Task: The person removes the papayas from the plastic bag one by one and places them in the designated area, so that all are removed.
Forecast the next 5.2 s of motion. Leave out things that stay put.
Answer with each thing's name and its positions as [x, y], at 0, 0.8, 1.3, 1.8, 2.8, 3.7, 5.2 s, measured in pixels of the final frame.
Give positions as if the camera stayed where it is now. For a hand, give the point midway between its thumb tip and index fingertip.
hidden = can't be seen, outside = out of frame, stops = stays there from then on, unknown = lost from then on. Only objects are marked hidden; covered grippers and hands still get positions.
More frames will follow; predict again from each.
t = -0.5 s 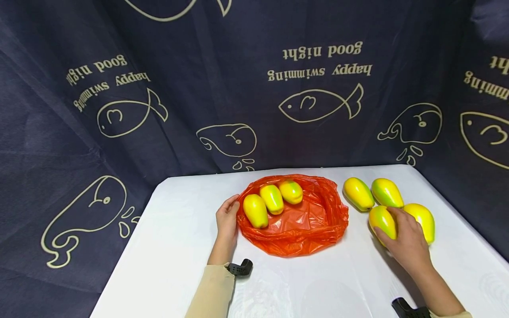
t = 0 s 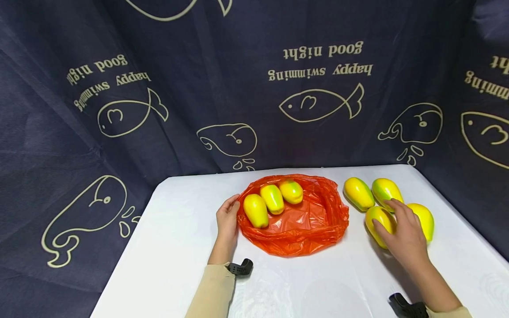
yellow-green papaya: [256, 211] [256, 211] [256, 211] [256, 211] [256, 211] [257, 211] [243, 199]
left hand: [239, 199] [239, 198] [239, 199] [238, 198] [255, 198] [258, 210] [242, 199]
right hand: [384, 213] [345, 190] [337, 191] [332, 193] stops

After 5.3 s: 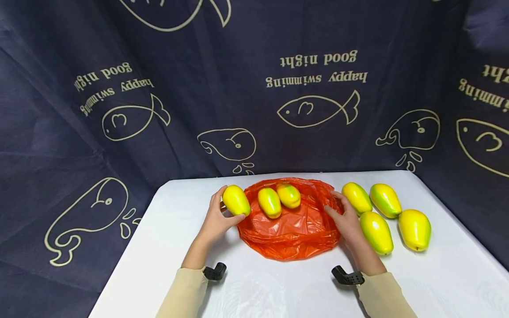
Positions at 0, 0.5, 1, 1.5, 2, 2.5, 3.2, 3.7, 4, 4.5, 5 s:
yellow-green papaya: [236, 201] [224, 204] [220, 208] [219, 211] stops
left hand: [236, 201] [224, 203] [219, 207] [219, 209] [220, 209] [220, 208] [216, 195] [228, 186] [240, 189] [257, 198] [264, 199]

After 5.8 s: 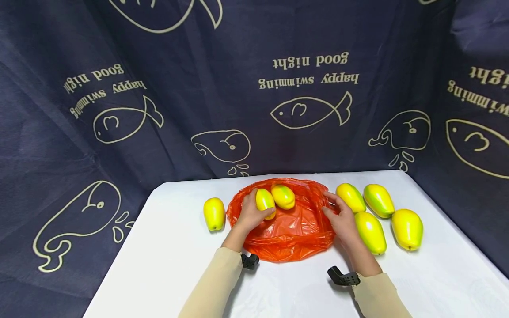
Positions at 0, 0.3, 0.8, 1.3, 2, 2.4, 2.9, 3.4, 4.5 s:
yellow-green papaya: [266, 204] [265, 203] [265, 204] [264, 201] [256, 197] [243, 195] [226, 194] [206, 194] [195, 209]
left hand: [265, 199] [266, 199] [266, 200] [266, 198] [257, 194] [244, 192] [225, 190] [204, 190] [192, 205]

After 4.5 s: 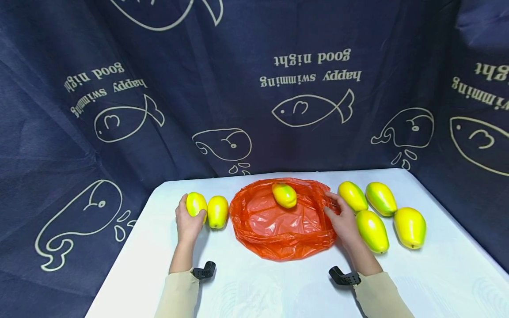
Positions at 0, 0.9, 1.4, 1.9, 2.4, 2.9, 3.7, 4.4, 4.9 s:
left hand: [193, 204] [198, 208] [196, 207] [198, 199] [224, 187] [262, 186] [285, 190] [291, 191] [291, 192]

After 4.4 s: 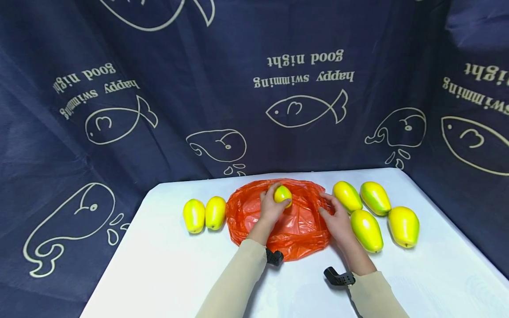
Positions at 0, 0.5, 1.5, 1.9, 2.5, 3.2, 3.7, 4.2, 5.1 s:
yellow-green papaya: [282, 196] [281, 196] [280, 195] [278, 197] [270, 199] [249, 207] [234, 222] [214, 234] [205, 244]
left hand: [286, 191] [286, 193] [284, 193] [282, 196] [273, 199] [251, 208] [235, 223] [215, 237] [206, 247]

